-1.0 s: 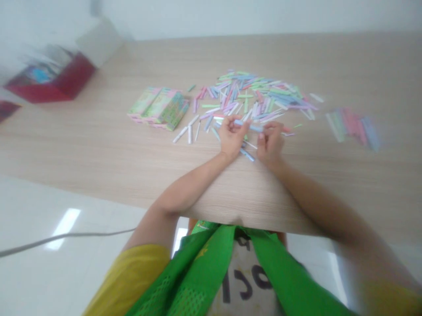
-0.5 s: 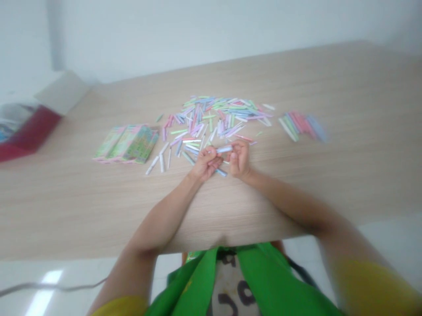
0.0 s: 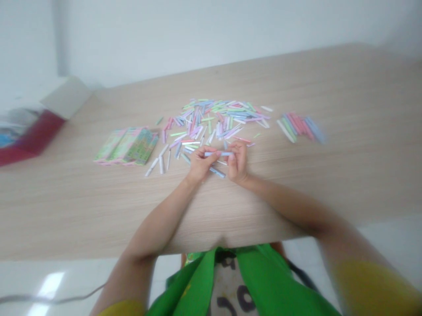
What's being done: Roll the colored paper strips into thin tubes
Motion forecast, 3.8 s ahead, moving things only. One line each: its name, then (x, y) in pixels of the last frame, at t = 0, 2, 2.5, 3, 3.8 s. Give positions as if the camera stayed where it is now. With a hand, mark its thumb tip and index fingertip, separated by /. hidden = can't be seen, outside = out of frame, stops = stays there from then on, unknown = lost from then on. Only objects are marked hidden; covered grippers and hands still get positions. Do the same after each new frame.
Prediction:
light blue pen barrel: (220, 154) (226, 158) (225, 159) (224, 158) (246, 173)
left hand: (222, 153)/(216, 154) (227, 159)/(223, 156) (227, 160)/(222, 156) (232, 159)/(225, 149) (222, 165)/(211, 149)
right hand: (230, 154)/(228, 147) (224, 154)/(222, 160) (223, 155)/(224, 164) (220, 163)/(221, 156) (249, 164)/(245, 165)

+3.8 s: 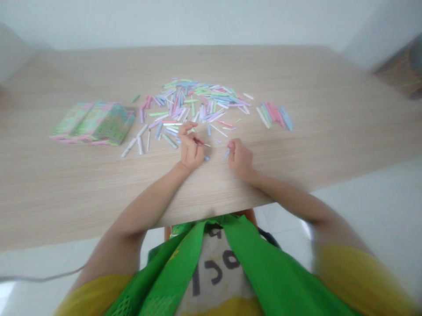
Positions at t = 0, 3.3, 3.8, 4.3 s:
left hand: (206, 143)/(195, 127) (234, 159)/(231, 161) unknown

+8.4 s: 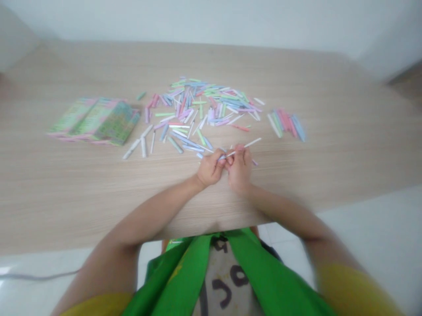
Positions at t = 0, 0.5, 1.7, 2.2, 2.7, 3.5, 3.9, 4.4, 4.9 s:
light blue pen barrel: (222, 159) (224, 163) (232, 164) (238, 165) (235, 169) (218, 164) (190, 140) (191, 146) hidden
thin white pen refill: (243, 147) (252, 152) (256, 150) (264, 148) (266, 154) (279, 149) (270, 144) (260, 145) (252, 146)
left hand: (225, 161)/(226, 163) (229, 166)/(227, 167) (237, 164)/(233, 169) (241, 165)/(234, 167) (238, 171)/(234, 172) (222, 161)/(215, 169) (191, 139)/(188, 150) (178, 131)/(180, 134) (148, 121)/(143, 117)
right hand: (240, 142)/(235, 154) (238, 152)/(236, 156) (249, 142)/(242, 157) (258, 141)/(260, 146) (251, 148)/(251, 155) (254, 138)/(257, 152) (248, 139)/(249, 151) (242, 145)/(243, 153) (236, 147)/(235, 156)

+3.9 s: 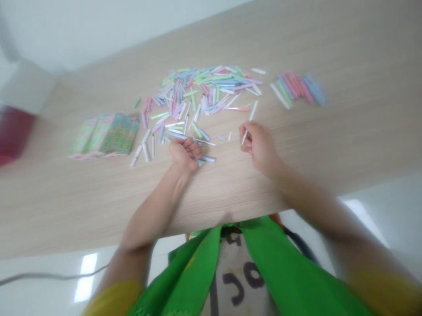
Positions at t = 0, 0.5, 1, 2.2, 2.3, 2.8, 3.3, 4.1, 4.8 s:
light blue pen barrel: (179, 137) (182, 142) hidden (139, 139) stops
thin white pen refill: (250, 122) (246, 126) (236, 130) (257, 120) (256, 120) (252, 119) (235, 109) stops
light blue pen barrel: (207, 160) (207, 160) (207, 160) (207, 157) (202, 153) (182, 142) (188, 143) (247, 127) (245, 125)
left hand: (184, 135)/(182, 147) (170, 130)/(171, 133) (142, 127)/(136, 123) (207, 156)/(207, 157) (203, 154)/(202, 152) (196, 141)/(183, 136) (196, 141)/(185, 137) (222, 130)/(223, 125) (220, 130)/(221, 120)
right hand: (241, 121)/(244, 135) (238, 129)/(240, 138) (231, 133)/(233, 144) (249, 112)/(250, 124) (252, 112)/(251, 125) (247, 116)/(245, 131) (239, 128)/(236, 127) (249, 115)/(244, 127) (251, 108)/(245, 124)

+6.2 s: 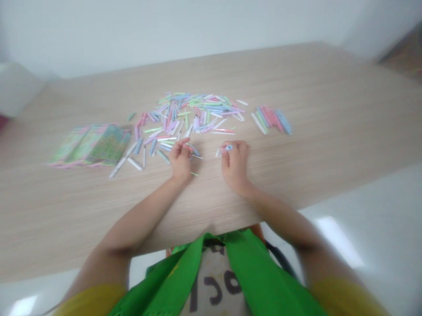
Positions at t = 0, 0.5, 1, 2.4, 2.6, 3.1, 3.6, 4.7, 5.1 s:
left hand: (187, 140)/(189, 140) (184, 141)/(186, 138) (191, 144)/(187, 145) (160, 135)/(162, 134) (160, 130)/(163, 129) (164, 133)/(166, 132) (166, 132)/(169, 130) unknown

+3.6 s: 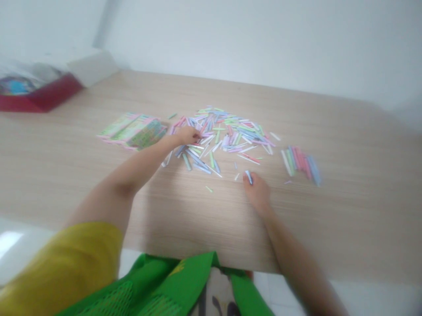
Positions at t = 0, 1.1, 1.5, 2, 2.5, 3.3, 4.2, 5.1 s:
light blue pen barrel: (249, 177) (246, 178) (248, 177) (238, 182) (233, 186) (240, 189) (250, 189) (262, 181)
right hand: (245, 175)/(246, 179) (241, 177)/(243, 182) (244, 175)/(242, 183) (235, 186)/(233, 183) (233, 192)/(227, 190) (235, 192)/(234, 195) (242, 192)/(243, 195) (257, 182)/(255, 184)

